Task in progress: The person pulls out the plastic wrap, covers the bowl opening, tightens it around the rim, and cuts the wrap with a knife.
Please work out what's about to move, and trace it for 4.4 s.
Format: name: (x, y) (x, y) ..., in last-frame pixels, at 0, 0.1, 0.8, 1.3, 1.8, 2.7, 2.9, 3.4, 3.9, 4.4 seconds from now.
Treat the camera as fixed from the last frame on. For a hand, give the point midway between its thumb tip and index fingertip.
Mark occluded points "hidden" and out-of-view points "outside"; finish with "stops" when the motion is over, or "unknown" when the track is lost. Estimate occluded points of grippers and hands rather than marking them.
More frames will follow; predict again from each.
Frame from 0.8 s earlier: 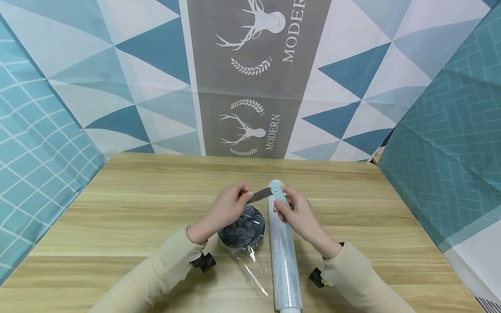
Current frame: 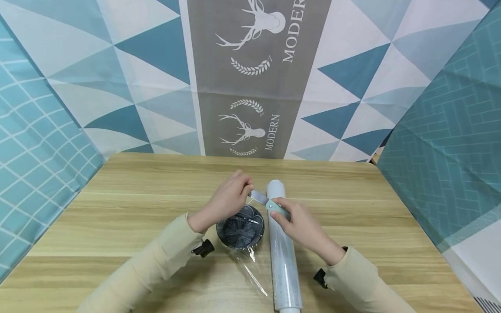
mint green folding knife: (272, 206) (273, 206) (282, 189) (277, 192) (273, 196) (271, 196) (272, 198) (275, 200) (271, 200) (276, 210)
left hand: (247, 191) (248, 191) (251, 170) (249, 186) unknown
right hand: (267, 209) (267, 209) (277, 192) (273, 192) (267, 197) (264, 198) (265, 200) (268, 201) (266, 201) (271, 210)

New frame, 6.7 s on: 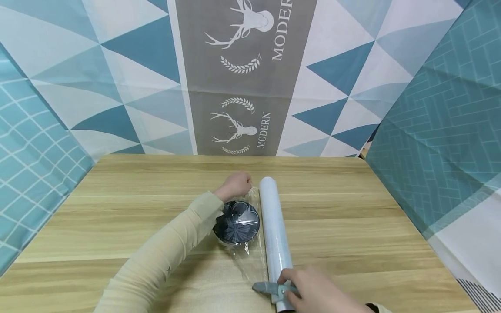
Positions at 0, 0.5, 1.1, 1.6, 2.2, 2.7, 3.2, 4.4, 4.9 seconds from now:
mint green folding knife: (281, 290) (287, 275) (295, 253) (313, 215) (315, 221) (313, 224) stops
dark blue patterned bowl: (237, 223) (237, 223) (237, 223) (237, 223) (237, 223) (237, 223) (236, 223) (233, 217) (231, 209)
clear plastic wrap sheet: (247, 237) (246, 235) (244, 234) (243, 234) (243, 234) (243, 234) (242, 235) (237, 227) (233, 213)
left hand: (241, 188) (240, 188) (235, 191) (228, 198) (230, 198) (243, 197) (242, 204) (233, 198) (220, 193)

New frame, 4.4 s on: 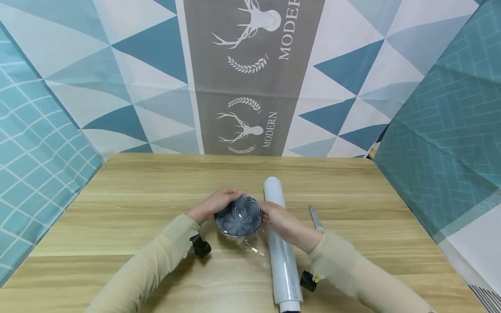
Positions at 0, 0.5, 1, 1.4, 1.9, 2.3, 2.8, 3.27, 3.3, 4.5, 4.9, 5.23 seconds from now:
dark blue patterned bowl: (239, 217) (237, 208) (241, 203) (242, 206) (240, 210) stops
clear plastic wrap sheet: (243, 226) (238, 212) (241, 203) (242, 206) (240, 210) stops
left hand: (238, 198) (225, 192) (222, 190) (218, 193) (218, 198) (217, 198) (215, 201) (212, 199) (212, 199) (276, 189) (285, 197) (293, 199)
right hand: (252, 206) (251, 201) (255, 192) (249, 191) (246, 197) (249, 197) (256, 190) (271, 189) (272, 189) (316, 231) (317, 235) (322, 241)

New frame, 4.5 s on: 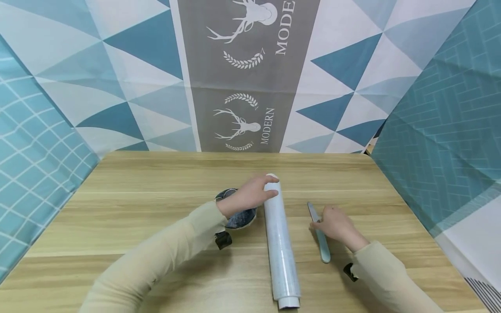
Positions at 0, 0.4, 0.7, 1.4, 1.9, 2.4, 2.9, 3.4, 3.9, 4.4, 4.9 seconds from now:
mint green folding knife: (319, 231) (319, 231) (323, 232) (314, 220) (315, 220) (318, 222) (319, 212) (310, 203) (312, 203) (321, 212) (324, 226)
left hand: (274, 186) (283, 194) (291, 196) (302, 200) (298, 207) (300, 206) (302, 196) (301, 195) (304, 202) (295, 207) (264, 199)
right hand: (314, 228) (315, 232) (320, 237) (308, 226) (308, 224) (309, 220) (315, 206) (316, 196) (317, 194) (311, 196) (312, 211)

